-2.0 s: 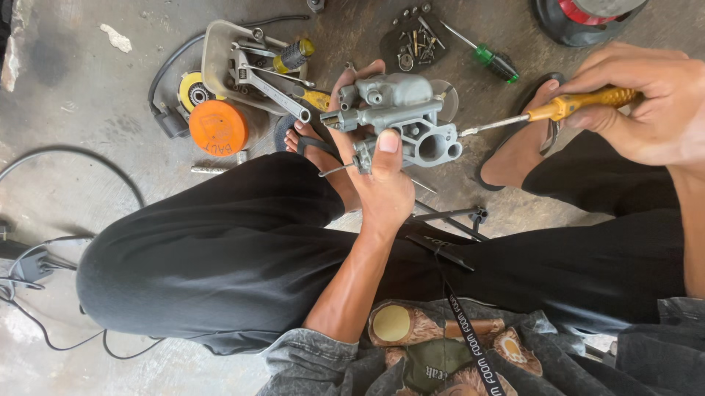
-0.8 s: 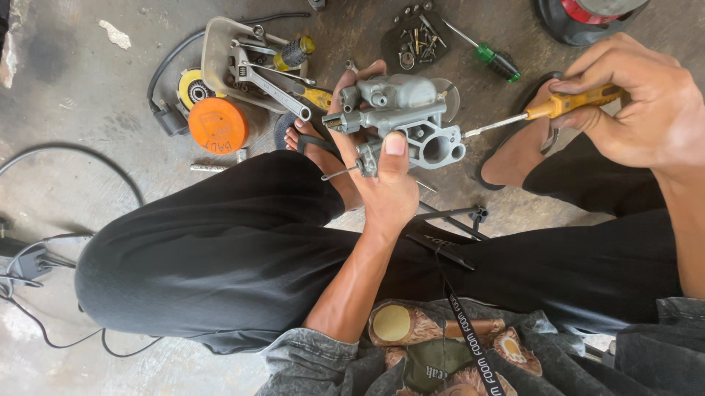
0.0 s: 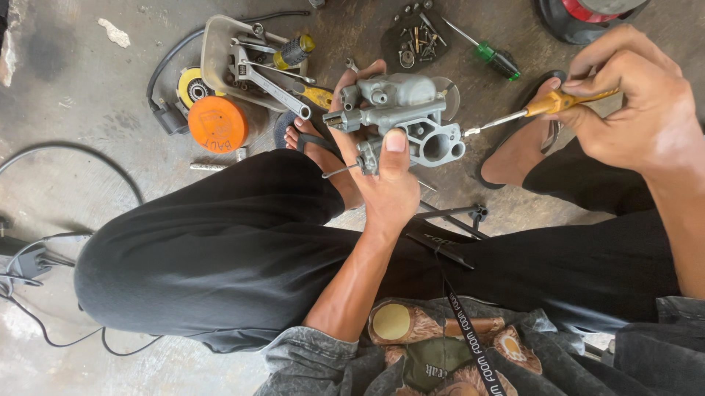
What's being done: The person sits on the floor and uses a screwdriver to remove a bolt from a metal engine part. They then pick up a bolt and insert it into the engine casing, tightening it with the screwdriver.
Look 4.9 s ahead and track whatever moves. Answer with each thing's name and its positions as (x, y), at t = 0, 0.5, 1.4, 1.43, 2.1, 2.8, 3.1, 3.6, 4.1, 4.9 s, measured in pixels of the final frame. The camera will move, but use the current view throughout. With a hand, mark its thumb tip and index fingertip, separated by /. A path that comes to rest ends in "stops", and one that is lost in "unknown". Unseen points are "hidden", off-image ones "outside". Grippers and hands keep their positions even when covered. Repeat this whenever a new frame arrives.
grey metal carburetor: (401, 120) (396, 119) (399, 114) (399, 113) (447, 98) (482, 72) (482, 88) (481, 105) (483, 108) (344, 87)
yellow-handled screwdriver: (553, 105) (548, 106) (551, 97) (550, 95) (517, 132) (560, 103) (546, 119) (559, 111) (567, 114) (442, 67)
left hand: (396, 132)/(355, 75) (388, 126)/(350, 73) (390, 123)/(352, 69) (391, 122)/(351, 69) (419, 125)/(384, 91) (513, 140)/(415, 57) (525, 144)/(428, 47) (515, 161)/(449, 76) (525, 169)/(447, 73) (390, 165)/(299, 26)
right hand: (543, 97)/(585, 100) (554, 84)/(580, 94) (566, 72)/(586, 81) (569, 72)/(589, 73) (462, 152)/(481, 50) (523, 104)/(494, 95) (504, 123)/(488, 154) (508, 102)/(494, 137) (520, 103)/(514, 142) (391, 99)/(376, 45)

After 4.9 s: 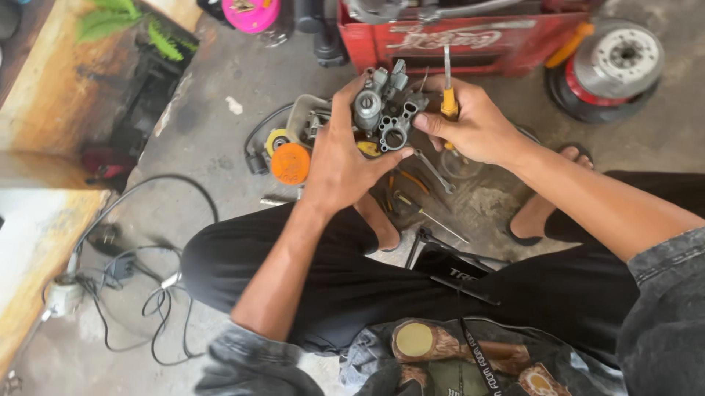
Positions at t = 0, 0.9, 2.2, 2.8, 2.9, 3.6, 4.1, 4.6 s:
grey metal carburetor: (387, 108) (279, 134) (276, 152) stops
yellow-handled screwdriver: (449, 102) (310, 130) (310, 147) (350, 121) (374, 109) (518, 94) (492, 118) (502, 103)
left hand: (411, 151)/(365, 69) (272, 165)/(252, 122) (283, 177)/(254, 124) (238, 95)/(231, 62) (281, 94)/(276, 65) (498, 106)/(472, 119) (470, 89)/(470, 92) (436, 77)/(447, 95)
right hand: (416, 120)/(409, 91) (291, 146)/(298, 126) (296, 159)/(307, 127) (337, 131)/(349, 139) (360, 115)/(370, 131) (501, 111)/(493, 94) (480, 136)/(479, 106) (513, 122)/(500, 90)

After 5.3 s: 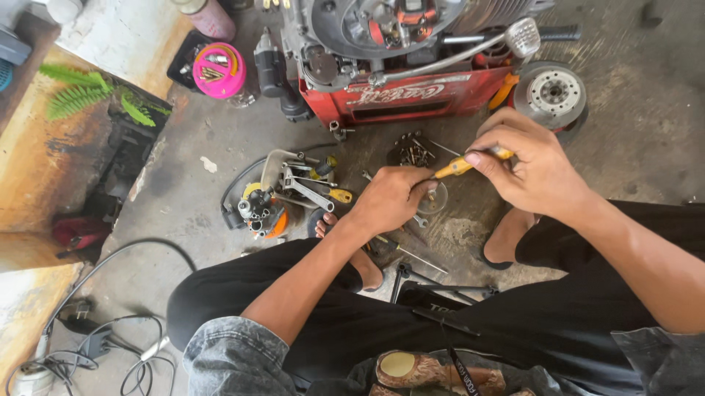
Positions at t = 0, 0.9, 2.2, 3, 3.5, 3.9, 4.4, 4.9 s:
yellow-handled screwdriver: (459, 166) (472, 136) (365, 127) (366, 125) (392, 77) outside outside outside
metal washer: hidden hidden (406, 169) (405, 160) (449, 89) outside outside outside
left hand: (433, 183)/(436, 181) (453, 176)/(452, 154) (375, 147)/(378, 133) (373, 150)/(379, 137) (416, 80)/(414, 82) outside outside outside
right hand: (469, 155)/(471, 153) (464, 137)/(469, 138) (415, 163)/(413, 159) (408, 152)/(410, 155) (463, 85)/(450, 80) outside outside outside

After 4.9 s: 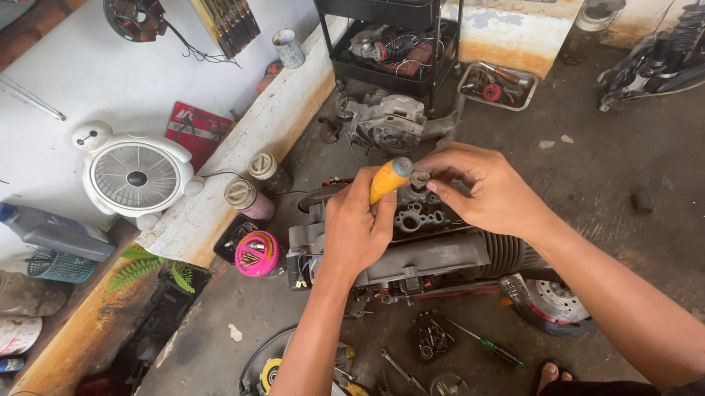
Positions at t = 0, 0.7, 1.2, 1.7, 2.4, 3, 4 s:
yellow-handled screwdriver: (388, 180) (398, 185) (400, 186) (402, 188) (407, 191) (405, 190) (385, 372)
left hand: (386, 187)/(391, 177) (394, 192)/(396, 178) (395, 193)/(397, 178) (397, 191)/(401, 177) (401, 193)/(405, 181) (402, 192)/(404, 180) (399, 387)/(403, 367)
right hand: (432, 181)/(412, 170) (433, 179)/(409, 177) (433, 181)/(410, 179) (430, 186)/(412, 181) (433, 182)/(420, 177) (439, 183)/(427, 190) (443, 371)/(422, 367)

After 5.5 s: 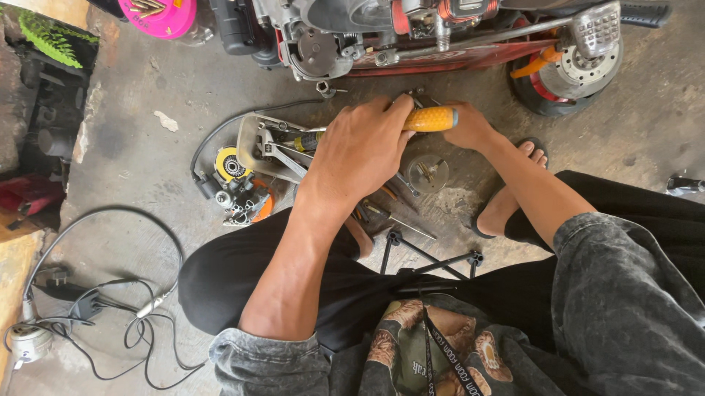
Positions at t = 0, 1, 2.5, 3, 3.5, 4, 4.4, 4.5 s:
yellow-handled screwdriver: (425, 120) (399, 137) (389, 137) (387, 140) (386, 138) (410, 130) (421, 121) (419, 119)
small metal bolt: hidden hidden (416, 123) (424, 120) (435, 117) (450, 113) (460, 130) (468, 129)
left hand: (402, 131)/(407, 117) (383, 148)/(385, 130) (373, 149)/(375, 131) (370, 152)/(371, 132) (371, 148)/(370, 130) (409, 155)/(401, 126) (428, 140)/(418, 125) (433, 143)/(420, 127)
right hand: (441, 128)/(439, 124) (427, 120)/(421, 115) (410, 129)/(414, 126) (405, 142)/(394, 140) (412, 134)/(400, 129) (430, 131)/(428, 117) (465, 138)/(452, 126) (482, 131)/(464, 130)

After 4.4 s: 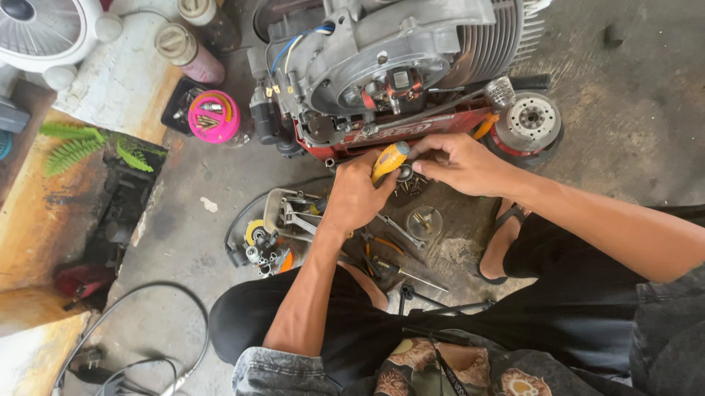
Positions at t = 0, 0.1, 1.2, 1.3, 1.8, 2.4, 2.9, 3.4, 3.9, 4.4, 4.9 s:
yellow-handled screwdriver: (389, 161) (385, 158) outside outside outside outside outside outside outside stops
small metal bolt: (415, 163) (419, 160) outside outside hidden hidden hidden hidden hidden hidden hidden
left hand: (395, 172)/(388, 165) (396, 171)/(388, 164) outside outside outside outside outside outside outside outside outside
right hand: (420, 168)/(410, 161) (427, 160)/(417, 161) outside outside outside outside outside outside outside outside outside

